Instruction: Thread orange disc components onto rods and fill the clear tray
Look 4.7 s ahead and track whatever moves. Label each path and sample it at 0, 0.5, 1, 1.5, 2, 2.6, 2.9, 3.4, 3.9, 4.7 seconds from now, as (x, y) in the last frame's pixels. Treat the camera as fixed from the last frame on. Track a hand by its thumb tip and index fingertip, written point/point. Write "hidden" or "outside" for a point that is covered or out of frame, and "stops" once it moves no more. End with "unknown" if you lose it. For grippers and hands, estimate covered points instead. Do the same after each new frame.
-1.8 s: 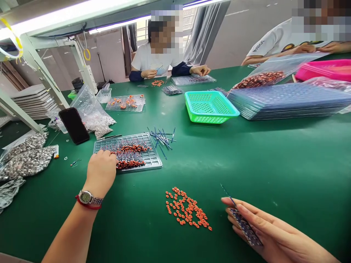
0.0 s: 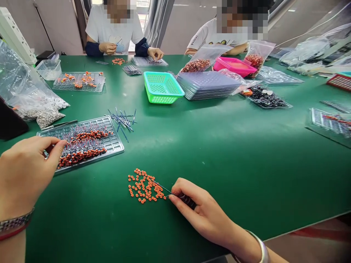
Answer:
bunch of thin dark blue rods: (184, 199) (185, 201) (185, 198) (182, 196) (176, 197) (173, 200) (172, 201) (172, 201) (168, 202) (157, 196)
left hand: (62, 143)/(60, 144) (66, 143)/(60, 143) (66, 143)/(62, 145) (67, 144)/(62, 146) (68, 144)/(63, 144) (70, 145)/(65, 147) (71, 144)/(67, 145) (71, 146)/(67, 146) (73, 146)/(70, 148) (150, 203)/(147, 198)
right hand: (174, 195)/(179, 205) (174, 196)/(180, 207) (172, 193)/(179, 205) (172, 194)/(173, 201) (175, 195)/(170, 201) (175, 198)/(168, 202) (174, 198)/(168, 202) (175, 200)/(167, 203) (172, 198)/(165, 205) (154, 205)/(148, 196)

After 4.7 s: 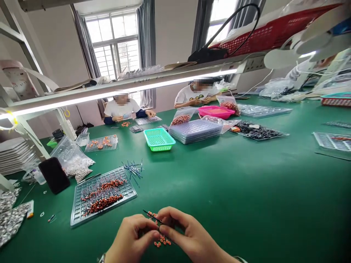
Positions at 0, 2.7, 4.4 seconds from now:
bunch of thin dark blue rods: (162, 224) (178, 210) (185, 221)
left hand: (161, 233)/(161, 233) (77, 202)/(78, 205) unknown
right hand: (158, 226)/(159, 228) (171, 211)/(176, 213) (180, 221)/(185, 229)

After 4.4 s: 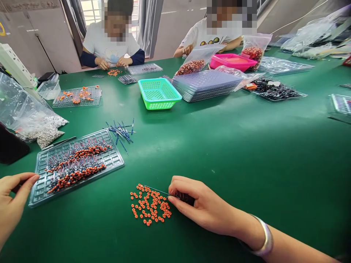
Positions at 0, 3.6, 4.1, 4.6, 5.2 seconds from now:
bunch of thin dark blue rods: (180, 197) (178, 199) (175, 202) (174, 201) (181, 226)
right hand: (172, 197)/(178, 206) (170, 197)/(172, 203) (168, 199)/(169, 208) (166, 199)/(177, 209) (178, 223)/(174, 220)

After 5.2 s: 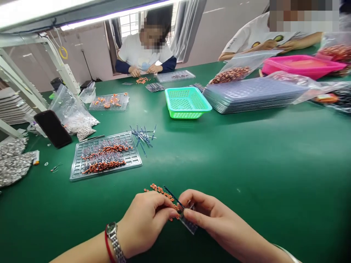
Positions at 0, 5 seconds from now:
bunch of thin dark blue rods: (185, 216) (180, 191)
left hand: (176, 212)/(180, 220) (108, 168)/(109, 163)
right hand: (182, 212)/(180, 212) (176, 190)/(183, 201)

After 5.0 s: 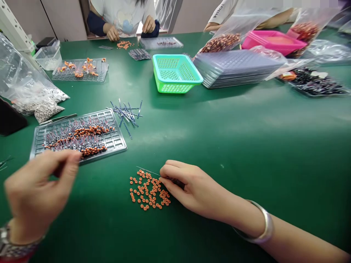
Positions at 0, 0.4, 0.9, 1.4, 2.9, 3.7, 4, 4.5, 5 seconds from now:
bunch of thin dark blue rods: (169, 179) (174, 192) (191, 184) (175, 177) (172, 179) (168, 182) stops
left hand: (76, 163)/(76, 156) (167, 193)/(172, 195) (89, 155)/(91, 160) (82, 148)/(79, 149) (92, 157)/(92, 152) (95, 158)/(96, 152) (95, 159)/(97, 153) (99, 160)/(102, 154) (121, 177)/(123, 175)
right hand: (165, 177)/(172, 189) (173, 190)/(171, 189) (191, 178)/(180, 174) (171, 174)/(173, 180) (165, 178)/(171, 187) (164, 181)/(166, 189) (164, 181)/(166, 191) (165, 181)/(167, 191) (163, 179)/(172, 188)

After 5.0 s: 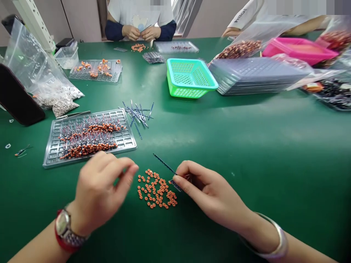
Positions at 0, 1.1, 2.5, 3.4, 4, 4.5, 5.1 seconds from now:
bunch of thin dark blue rods: (175, 180) (190, 177) (180, 179) (174, 178) (170, 179) (166, 182) (177, 177)
left hand: (133, 170)/(135, 168) (105, 155)/(105, 158) (92, 141)/(92, 137) (94, 142)/(93, 138) (95, 141)/(93, 137) (102, 145)/(97, 139) (144, 176)/(147, 175)
right hand: (173, 177)/(181, 187) (189, 172)/(181, 168) (171, 176)/(176, 186) (172, 174)/(174, 184) (172, 176)/(173, 186) (175, 178)/(170, 191) (172, 178)/(177, 186)

